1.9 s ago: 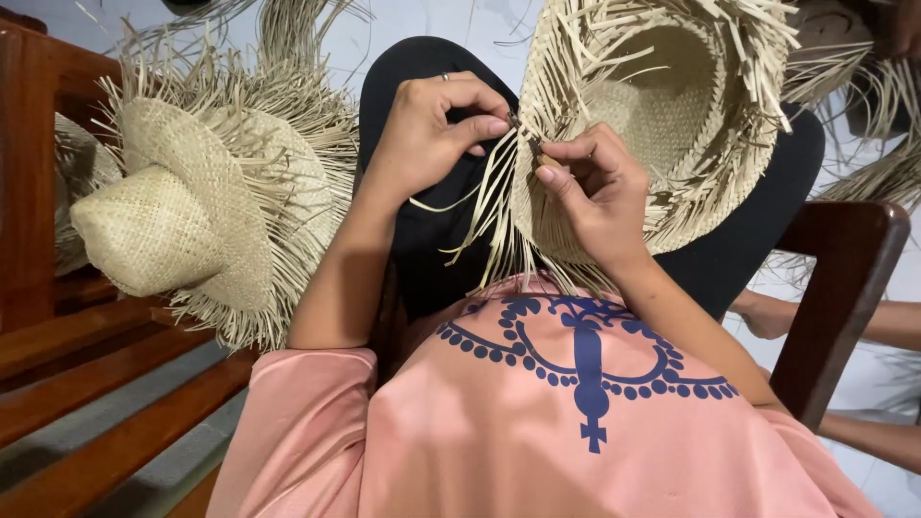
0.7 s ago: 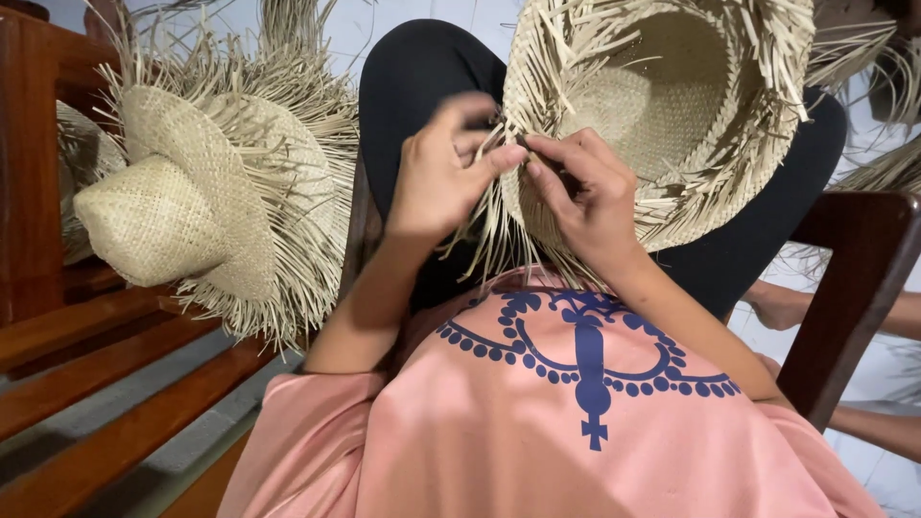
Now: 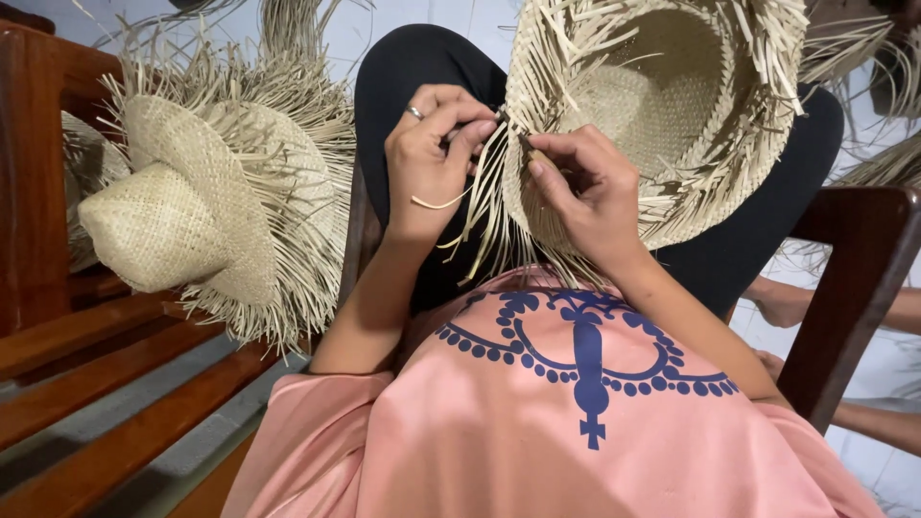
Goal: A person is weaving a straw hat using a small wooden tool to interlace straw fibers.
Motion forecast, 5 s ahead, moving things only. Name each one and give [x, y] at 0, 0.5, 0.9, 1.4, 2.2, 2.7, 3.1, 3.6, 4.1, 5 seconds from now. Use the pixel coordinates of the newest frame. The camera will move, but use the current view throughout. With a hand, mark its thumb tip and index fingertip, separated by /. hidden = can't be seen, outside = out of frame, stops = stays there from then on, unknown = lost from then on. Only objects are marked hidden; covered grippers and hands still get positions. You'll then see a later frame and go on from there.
woven straw hat with frayed brim: [648, 105] [653, 107] [647, 108] [644, 106] [647, 104] [644, 107] [644, 105] [643, 104] [644, 104] [651, 126]
small wooden-handled metal hook tool: [530, 151] [531, 154] [527, 155] [520, 162] [531, 182] [545, 197] [558, 196] [558, 205] [614, 192] [622, 188]
left hand: [484, 119]/[494, 121] [488, 118]/[516, 112] [481, 105]/[498, 109] [472, 127]/[464, 140] [493, 143]/[499, 134] [490, 138]/[498, 121] [494, 143]/[500, 130] [496, 141]/[499, 126] [502, 140]/[502, 124] [501, 127]/[498, 134]
right hand: [531, 161]/[531, 141] [532, 165]/[532, 145] [529, 162]/[526, 146] [523, 173]/[515, 146] [545, 184]/[522, 158] [561, 208]/[538, 179] [567, 202]/[547, 172] [550, 226]/[544, 198] [612, 189]/[617, 184] [592, 195]/[594, 193]

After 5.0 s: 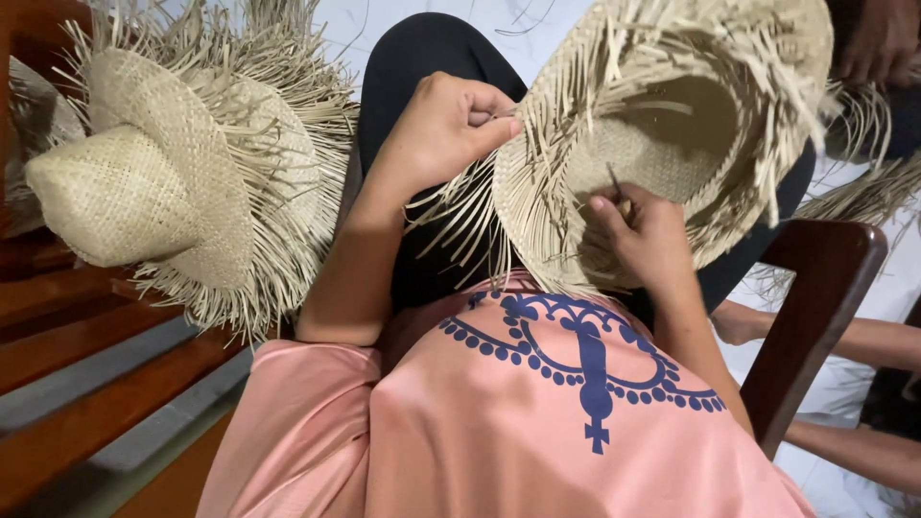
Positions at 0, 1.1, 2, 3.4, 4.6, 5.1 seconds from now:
woven straw hat with frayed brim: [659, 141] [648, 131] [636, 123] [640, 102] [655, 109] [652, 107]
small wooden-handled metal hook tool: [620, 199] [555, 171] [542, 163] [529, 155] stops
left hand: [517, 125]/[512, 132] [510, 129]/[509, 132] [509, 121]/[504, 130] [505, 123]/[500, 131] [491, 128]/[495, 137] [499, 124]/[503, 110]
right hand: [592, 202]/[592, 201] [550, 188]/[555, 158] [542, 182]/[546, 155] [523, 170]/[533, 154] [529, 163]/[537, 146] [530, 165]/[540, 148]

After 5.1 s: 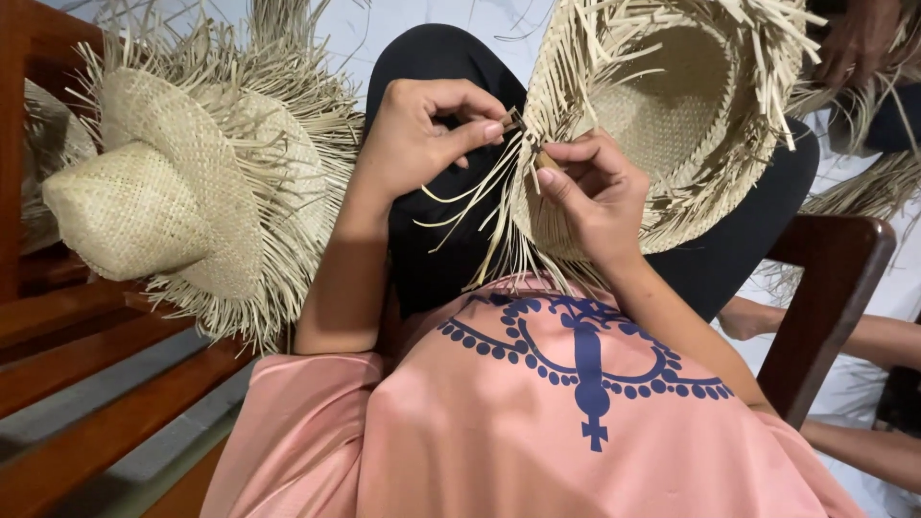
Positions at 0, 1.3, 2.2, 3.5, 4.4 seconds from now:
left hand: [506, 130]/[509, 117] [496, 113]/[518, 114] [504, 98]/[486, 98] [517, 133]/[528, 139] [518, 138]/[528, 149]
right hand: [537, 169]/[547, 153] [536, 163]/[542, 150] [546, 161]/[548, 150] [559, 180]/[545, 149] [548, 201]/[542, 155]

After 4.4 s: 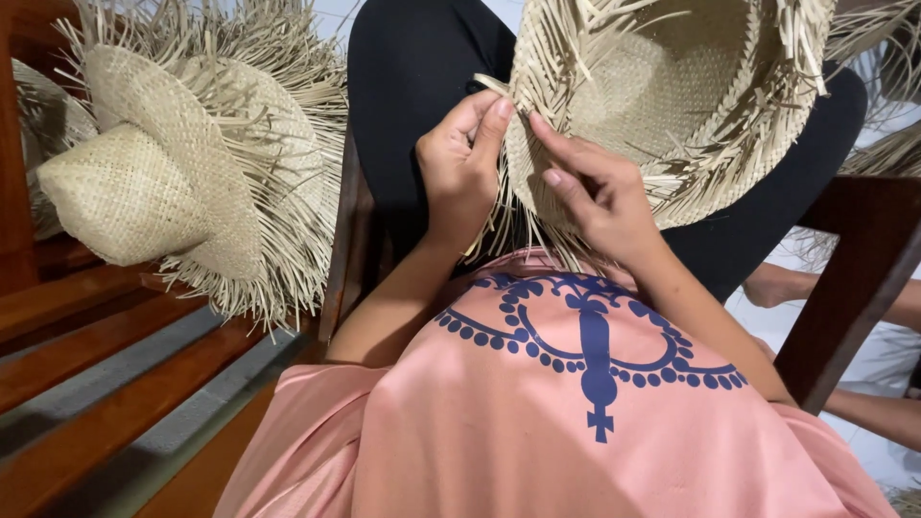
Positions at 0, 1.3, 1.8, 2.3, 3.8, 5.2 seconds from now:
woven straw hat with frayed brim: [662, 69] [656, 72] [654, 70] [684, 112] [668, 99] [661, 99]
small wooden-handled metal hook tool: [544, 141] [591, 132] [586, 136] [604, 197] [647, 139] [739, 8]
left hand: [505, 104]/[517, 116] [501, 102]/[512, 89] [501, 102]/[516, 91] [532, 50]/[548, 47] [521, 67]/[529, 49] [525, 70]/[531, 60]
right hand: [542, 173]/[535, 121] [542, 148]/[585, 178] [544, 149]/[554, 157] [580, 212]/[610, 213] [654, 43]/[666, 42] outside/[724, 41]

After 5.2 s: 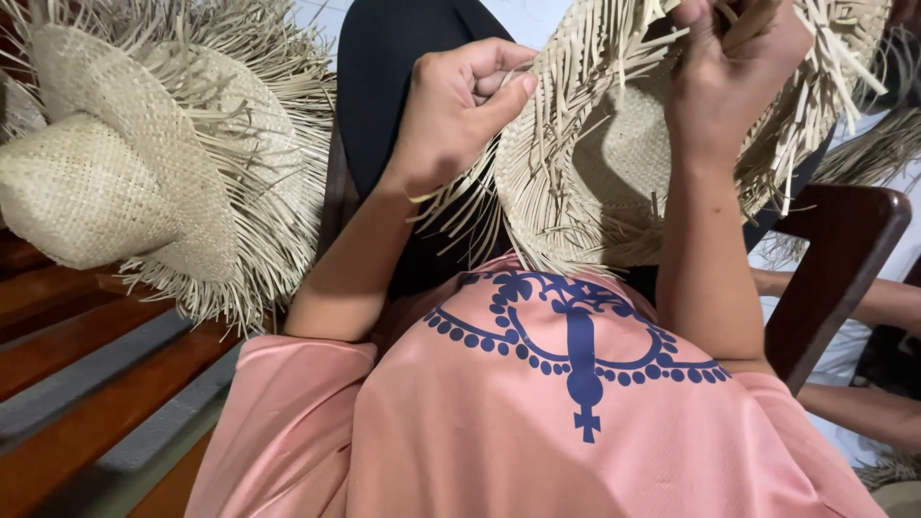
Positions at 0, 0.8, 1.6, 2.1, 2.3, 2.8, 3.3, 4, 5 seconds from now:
woven straw hat with frayed brim: [668, 112] [675, 115] [664, 103] [657, 98] [658, 99] [659, 94] [655, 95] stops
small wooden-handled metal hook tool: [745, 26] [594, 143] [559, 139] [559, 143] [561, 143] [557, 140] [551, 138] [551, 143] [552, 126]
left hand: [534, 79]/[539, 68] [519, 80]/[535, 87] [522, 83]/[525, 86] stops
right hand: outside/[729, 57] [534, 135]/[553, 148] [566, 175]/[577, 140] [573, 179]/[574, 134] [574, 177]/[574, 132] [567, 174]/[566, 126] [560, 169]/[565, 127] [561, 176]/[566, 130] [576, 156]/[561, 126]

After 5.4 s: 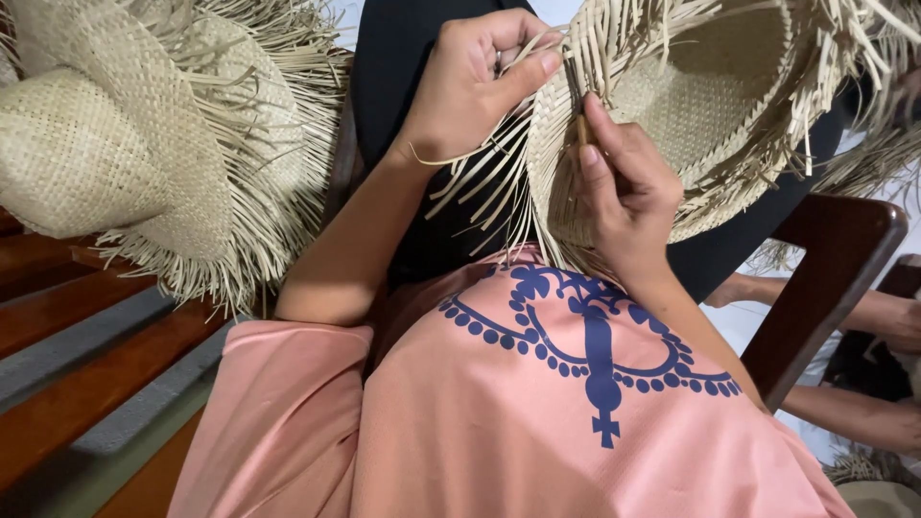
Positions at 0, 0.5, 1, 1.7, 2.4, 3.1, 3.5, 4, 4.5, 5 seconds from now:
woven straw hat with frayed brim: [694, 79] [694, 77] [695, 76] [698, 74] [735, 79] [728, 79] [733, 76] [719, 80] stops
small wooden-handled metal hook tool: [580, 115] [574, 115] [575, 114] [592, 110] [599, 116] [602, 108] [607, 106] [590, 112] [604, 109] [592, 112]
left hand: [558, 54]/[555, 61] [560, 56]/[555, 67] [565, 58]/[550, 73] [553, 53]/[548, 73] [567, 37]/[604, 63] [557, 39]/[560, 43] [573, 41]/[573, 41] [557, 41]/[601, 39] [563, 47]/[530, 4] [539, 72]/[542, 66]
right hand: [585, 148]/[597, 104] [581, 147]/[592, 99] [577, 147]/[589, 120] [599, 132]/[606, 117] [607, 137]/[612, 123] [611, 132]/[612, 118] [614, 129]/[618, 116] [581, 137]/[599, 118] [599, 130]/[605, 113] [590, 131]/[597, 114]

